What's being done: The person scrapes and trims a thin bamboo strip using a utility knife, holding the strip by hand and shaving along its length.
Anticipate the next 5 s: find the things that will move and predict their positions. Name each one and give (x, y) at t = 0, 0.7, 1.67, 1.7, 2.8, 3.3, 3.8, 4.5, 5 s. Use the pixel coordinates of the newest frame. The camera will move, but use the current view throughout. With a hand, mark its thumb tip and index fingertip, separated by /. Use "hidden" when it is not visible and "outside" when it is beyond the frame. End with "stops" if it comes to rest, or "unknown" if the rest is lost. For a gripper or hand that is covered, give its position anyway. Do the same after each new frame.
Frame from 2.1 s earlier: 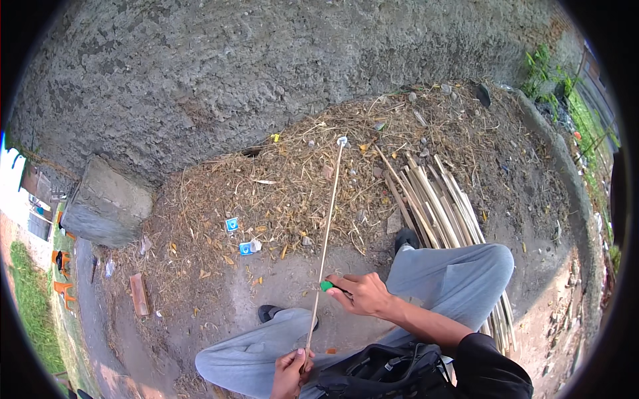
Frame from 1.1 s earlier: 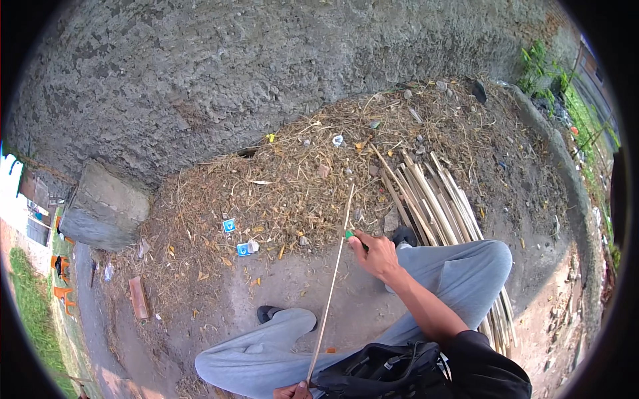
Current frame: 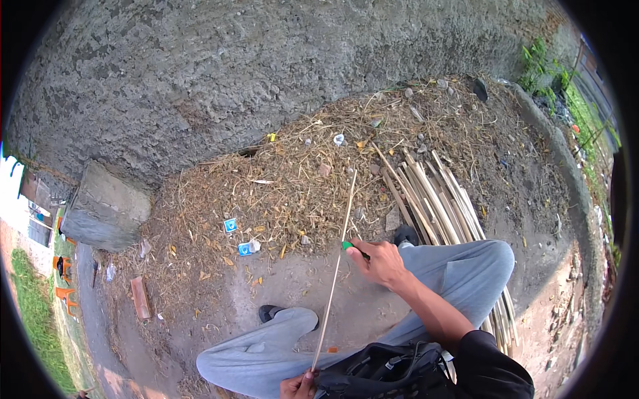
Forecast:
thin bamboo strip: (329, 299) (322, 334) (318, 331) (320, 335) (293, 278) (321, 272) (319, 265) (339, 279) (330, 308)
green utility knife: (350, 247) (360, 234) (348, 242) (356, 235) (331, 264) (328, 283) (327, 290) (359, 234) (372, 218)
left hand: (307, 372)/(311, 389) (296, 395)/outside (298, 397)/outside (298, 398)/outside (291, 348)/(295, 344) (308, 302)/(320, 307) (309, 303)/(320, 313) (313, 344)/(320, 353) (296, 377)/(298, 381)
right hand: (350, 251)/(351, 243) (359, 237)/(363, 230) (356, 239)/(358, 233) (355, 239)/(358, 233) (336, 265)/(336, 267) (330, 287)/(328, 278) (327, 295)/(327, 285) (356, 243)/(359, 234) (370, 220)/(373, 214)

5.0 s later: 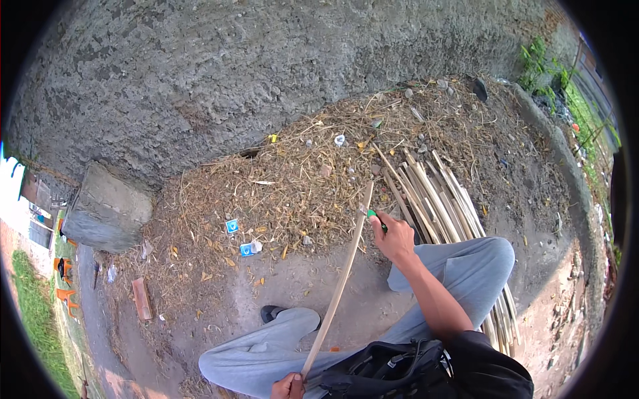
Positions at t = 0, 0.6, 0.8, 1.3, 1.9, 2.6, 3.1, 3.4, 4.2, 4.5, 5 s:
thin bamboo strip: (332, 307) (293, 302) (296, 307) (298, 308) (258, 295) (228, 173) (304, 159) (278, 185) (315, 264) (318, 265) (346, 274)
green utility knife: (373, 216) (381, 220) (379, 227) (377, 227) (395, 217) (338, 267) (352, 247) (365, 219) (326, 283) (330, 274) (370, 218)
left hand: (299, 376)/(300, 381) (252, 365)/(250, 362) (254, 364)/(251, 361) (249, 363)/(247, 361) (214, 355)/(214, 354) (274, 238)/(245, 216) (310, 213)/(317, 210) (263, 228)/(276, 231) (308, 297)/(319, 306) (314, 301)/(324, 312) (325, 325)/(332, 338)
right hand: (372, 218)/(374, 213) (366, 223)/(374, 214) (362, 228)/(360, 227) (361, 231)/(363, 238) (383, 217)/(387, 226) (332, 271)/(324, 260) (336, 248)/(336, 235) (363, 230)/(367, 216) (329, 288)/(330, 277) (331, 280)/(335, 269) (370, 220)/(375, 216)

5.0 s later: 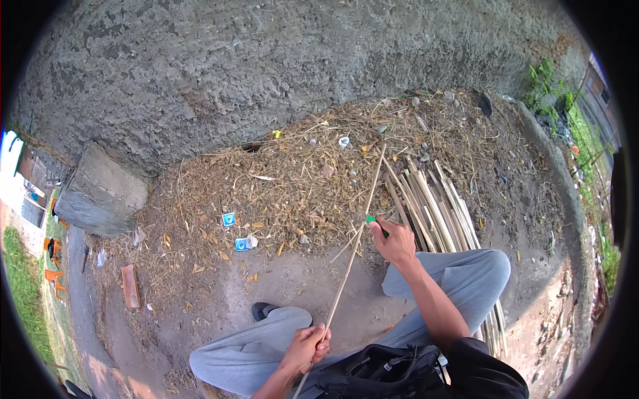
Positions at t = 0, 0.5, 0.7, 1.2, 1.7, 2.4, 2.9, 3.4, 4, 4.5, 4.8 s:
thin bamboo strip: (345, 276) (322, 303) (320, 324) (289, 339) (304, 274) (327, 269) (320, 270) (318, 273) (328, 282) (315, 320) (312, 341)
green utility knife: (373, 221) (357, 230) (366, 226) (389, 210) (337, 267) (340, 265) (331, 277) (329, 281) (346, 246) (356, 233) (367, 221)
left hand: (322, 326)/(328, 339) (291, 372)/(294, 385) (288, 389)/outside (262, 395)/outside (300, 334)/(302, 326) (318, 294)/(329, 298) (311, 292)/(321, 301) (310, 297)/(320, 308) (314, 315)/(322, 328) (291, 371)/(295, 382) (288, 384)/(294, 396)
right hand: (374, 224)/(378, 221) (361, 231)/(363, 226) (368, 228)/(371, 226) (392, 211)/(395, 213) (330, 269)/(331, 261) (333, 269)/(333, 264) (333, 282)/(331, 270) (329, 285)/(330, 275) (348, 250)/(349, 240) (356, 236)/(357, 229) (366, 227)/(369, 222)

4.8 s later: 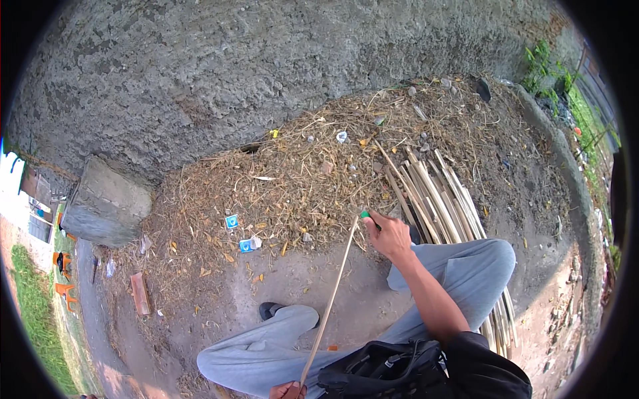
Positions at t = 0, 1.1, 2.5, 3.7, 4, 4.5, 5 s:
thin bamboo strip: (318, 339) (329, 268) (319, 275) (326, 332) (297, 335) (313, 280) (312, 276)
green utility knife: (367, 216) (343, 264) (330, 285) (359, 230) (394, 203) (326, 279) (324, 286)
left hand: (294, 383)/(301, 395) (322, 307)/(320, 297) (313, 296)/(324, 306) (304, 377)/(307, 391) (287, 380)/(291, 397) (303, 308)/(313, 320) (305, 302)/(315, 312)
right hand: (366, 223)/(369, 217) (330, 277)/(333, 272) (330, 289)/(331, 279) (361, 232)/(364, 225) (390, 208)/(394, 211) (326, 283)/(325, 274) (325, 293)/(325, 282)

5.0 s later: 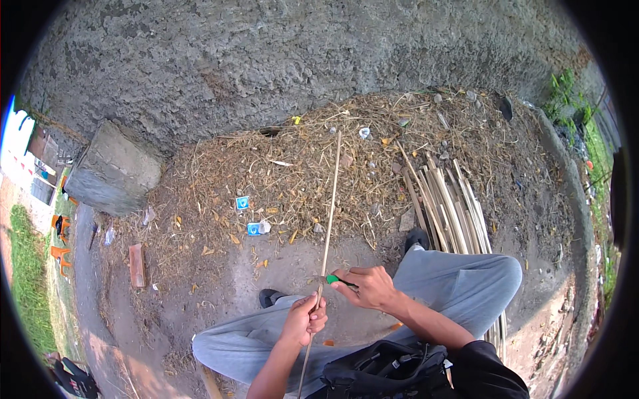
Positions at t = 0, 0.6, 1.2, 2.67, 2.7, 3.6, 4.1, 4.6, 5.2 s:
thin bamboo strip: (323, 267) (324, 270) (327, 272) (328, 282) (329, 280) (328, 268) (328, 267) (326, 267) (330, 276)
green utility knife: (335, 279) (336, 282) (339, 271) (339, 281) (339, 282) (337, 283) (337, 282) (336, 281) (342, 268)
left hand: (313, 293)/(323, 305) (315, 291)/(325, 303) (318, 293)/(327, 305) (316, 315)/(325, 326) (316, 311)/(325, 322) (319, 295)/(328, 308) (319, 295)/(328, 308) (318, 295)/(327, 308) (322, 301)/(330, 314)
right hand: (336, 286)/(337, 275) (336, 289)/(337, 277) (339, 276)/(343, 266) (343, 282)/(343, 272) (339, 288)/(339, 279) (338, 290)/(340, 279) (336, 289)/(341, 277) (334, 288)/(340, 277) (340, 274)/(346, 264)

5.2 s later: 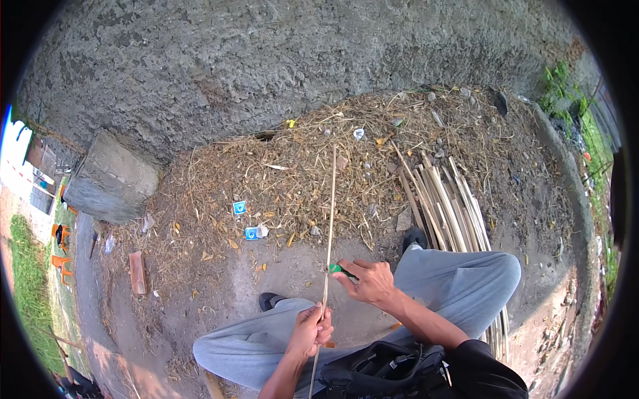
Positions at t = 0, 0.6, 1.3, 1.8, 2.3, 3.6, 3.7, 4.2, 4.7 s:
thin bamboo strip: (326, 277) (345, 294) (329, 284) (323, 285) (321, 294) (320, 333) (318, 330) (309, 325) (322, 276)
green utility knife: (338, 269) (372, 230) (405, 208) (348, 259) (348, 258) (371, 227) (361, 235) (372, 232) (346, 249)
left hand: (319, 302)/(328, 316) (325, 332)/(332, 344) (299, 343)/(304, 357) (301, 330)/(310, 343) (300, 341)/(306, 355) (298, 371)/(298, 383) (295, 372)/(295, 386) (290, 359)/(292, 376) (308, 320)/(318, 322)
right hand: (336, 275)/(343, 266) (369, 234)/(374, 229) (403, 210)/(402, 212) (346, 266)/(348, 256) (345, 264)/(351, 255) (368, 231)/(374, 230) (360, 238)/(365, 234) (371, 234)/(375, 233) (346, 258)/(346, 253)

